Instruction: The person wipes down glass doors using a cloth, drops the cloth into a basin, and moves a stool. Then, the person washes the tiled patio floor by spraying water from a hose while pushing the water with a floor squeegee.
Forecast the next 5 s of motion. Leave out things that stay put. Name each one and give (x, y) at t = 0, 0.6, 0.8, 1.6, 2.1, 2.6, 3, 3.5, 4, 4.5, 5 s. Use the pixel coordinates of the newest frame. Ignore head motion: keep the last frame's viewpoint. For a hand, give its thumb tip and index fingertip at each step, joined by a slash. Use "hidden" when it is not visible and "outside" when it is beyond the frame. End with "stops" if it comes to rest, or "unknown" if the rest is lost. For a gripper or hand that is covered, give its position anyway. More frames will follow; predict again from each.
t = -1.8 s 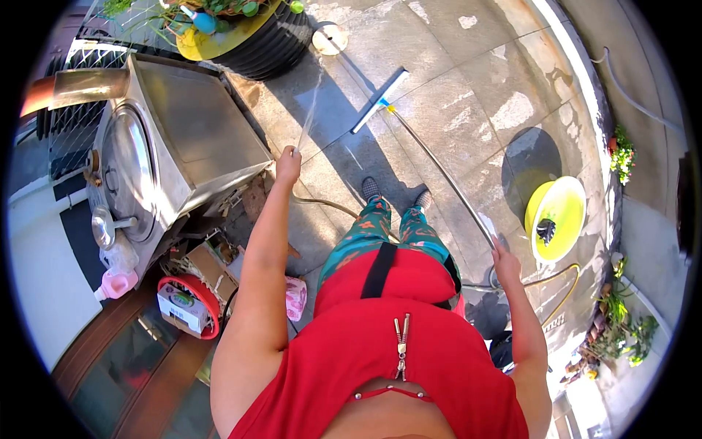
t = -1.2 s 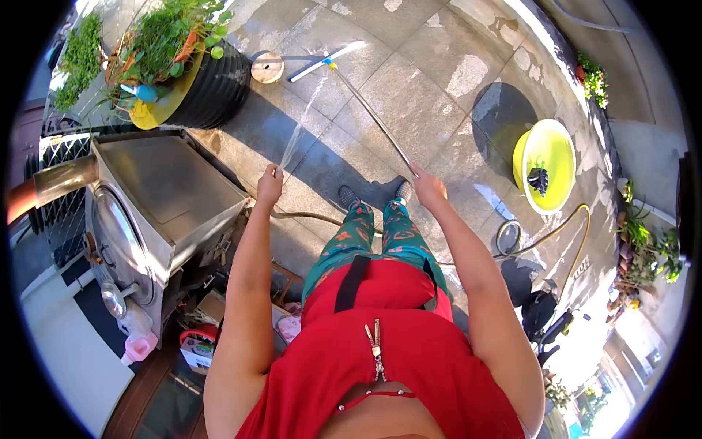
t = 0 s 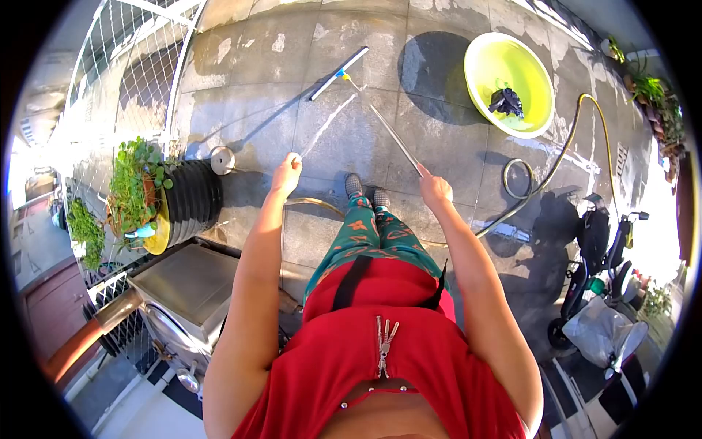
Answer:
long-handled floor squeegee: (386, 126) (454, 149) (421, 74) (436, 52) outside (415, 6) outside outside outside outside (237, 6)
yellow garden hose: (316, 202) (327, 171) (325, 155) (318, 91) (336, 64) (335, 33) (320, 15) (303, 25) (292, 18) (284, 32) (289, 39)
left hand: (299, 162)/(296, 159) (326, 122)/(324, 119) (320, 107)/(318, 105) (304, 58)/(301, 56) (314, 31)/(311, 30) (301, 4)/(299, 8) outside (266, 16)/(264, 19) (261, 16)/(258, 20) (247, 38)/(243, 43) (245, 51)/(241, 57)
right hand: (424, 181)/(420, 165) (496, 245)/(497, 227) (466, 139)/(463, 123) (496, 128)/(494, 113) (426, 9)/(428, 7) (476, 44)/(471, 39) outside outside outside outside outside

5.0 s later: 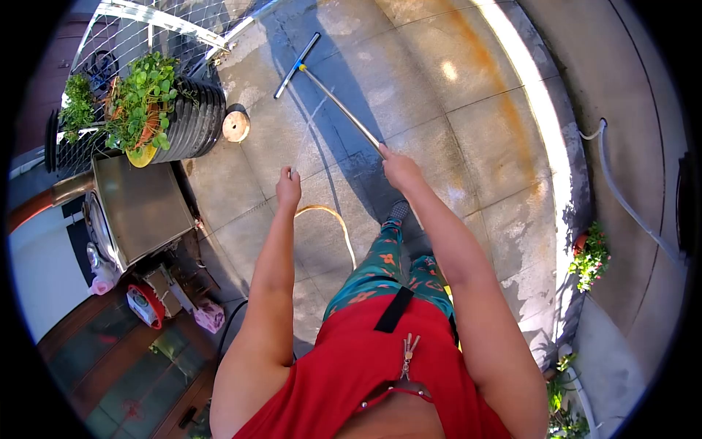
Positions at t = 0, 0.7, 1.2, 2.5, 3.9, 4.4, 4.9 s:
long-handled floor squeegee: (346, 111) (514, 231) (504, 340) (504, 344) (589, 298) (595, 296) (598, 309)
yellow garden hose: (336, 216) (372, 220) (451, 240) (520, 282) (570, 271) (575, 268) (585, 272)
left hand: (296, 172)/(290, 168) (378, 148)/(375, 142) (487, 196)/(489, 189) (558, 266)/(558, 262) (600, 247)/(600, 243) (599, 245)/(598, 242) (602, 252)/(602, 248)
right hand: (388, 166)/(384, 148) (497, 317)/(506, 304) (457, 389)/(465, 384) (451, 382)/(458, 378) (562, 328)/(564, 321) (572, 328)/(576, 320) (576, 357)/(579, 350)

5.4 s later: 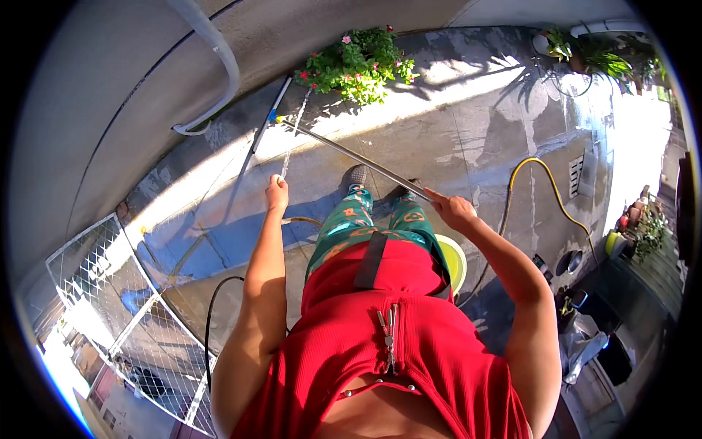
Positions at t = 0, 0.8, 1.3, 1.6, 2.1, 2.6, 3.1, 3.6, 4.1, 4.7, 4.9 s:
long-handled floor squeegee: (356, 157) (486, 189) (489, 192) (412, 173) (298, 188) (269, 173) (194, 184) (169, 209) (156, 242) (127, 242) (121, 245)
yellow garden hose: (304, 219) (373, 228) (388, 224) (356, 234) (307, 258) (269, 269) (231, 273) (207, 287) (196, 310) (180, 308) (173, 314)
left hand: (283, 180)/(279, 176) (363, 188)/(358, 183) (365, 190)/(359, 186) (313, 209)/(307, 207) (252, 243)/(248, 243) (212, 242)/(212, 242) (179, 250)/(181, 251) (166, 265)/(168, 265) (158, 285)/(160, 284) (154, 293)/(156, 292) (150, 299)/(153, 298)
right hand: (435, 204)/(427, 189) (545, 235)/(541, 223) (555, 224)/(549, 214) (486, 194)/(477, 183) (379, 198)/(367, 187) (363, 168)/(345, 160) (240, 166)/(232, 161) (205, 202)/(199, 195) (175, 237)/(173, 229) (140, 232)/(138, 229) (131, 234)/(130, 231)

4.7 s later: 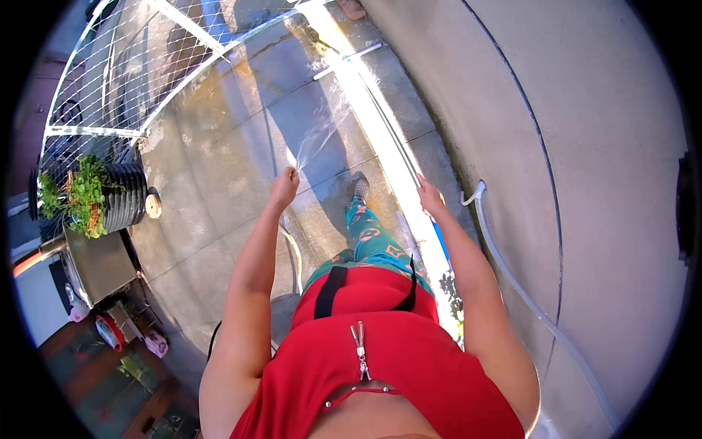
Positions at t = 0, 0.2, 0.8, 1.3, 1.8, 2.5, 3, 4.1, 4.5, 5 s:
long-handled floor squeegee: (386, 121) (373, 92) (363, 116) (292, 67) (288, 111) (289, 147) (278, 180) (169, 153) (138, 144) (139, 158)
yellow garden hose: (296, 252) (279, 237) (257, 214) (247, 213) (231, 215) (224, 234) (216, 252) (179, 247) (152, 237) (140, 246)
left hand: (297, 175)/(295, 172) (278, 157)/(276, 156) (250, 135)/(249, 133) (230, 159)/(229, 157) (219, 169)/(218, 166) (197, 204)/(196, 201) (189, 221)/(189, 217) (150, 234)/(150, 235) (131, 226)/(133, 227) (121, 227)/(122, 228)
right hand: (417, 187)/(416, 173) (406, 151)/(406, 137) (415, 196)/(415, 178) (325, 100)/(324, 91) (343, 157)/(340, 142) (354, 201)/(354, 187) (347, 235)/(346, 221) (195, 151)/(199, 146) (151, 141)/(154, 136) (152, 151)/(156, 146)

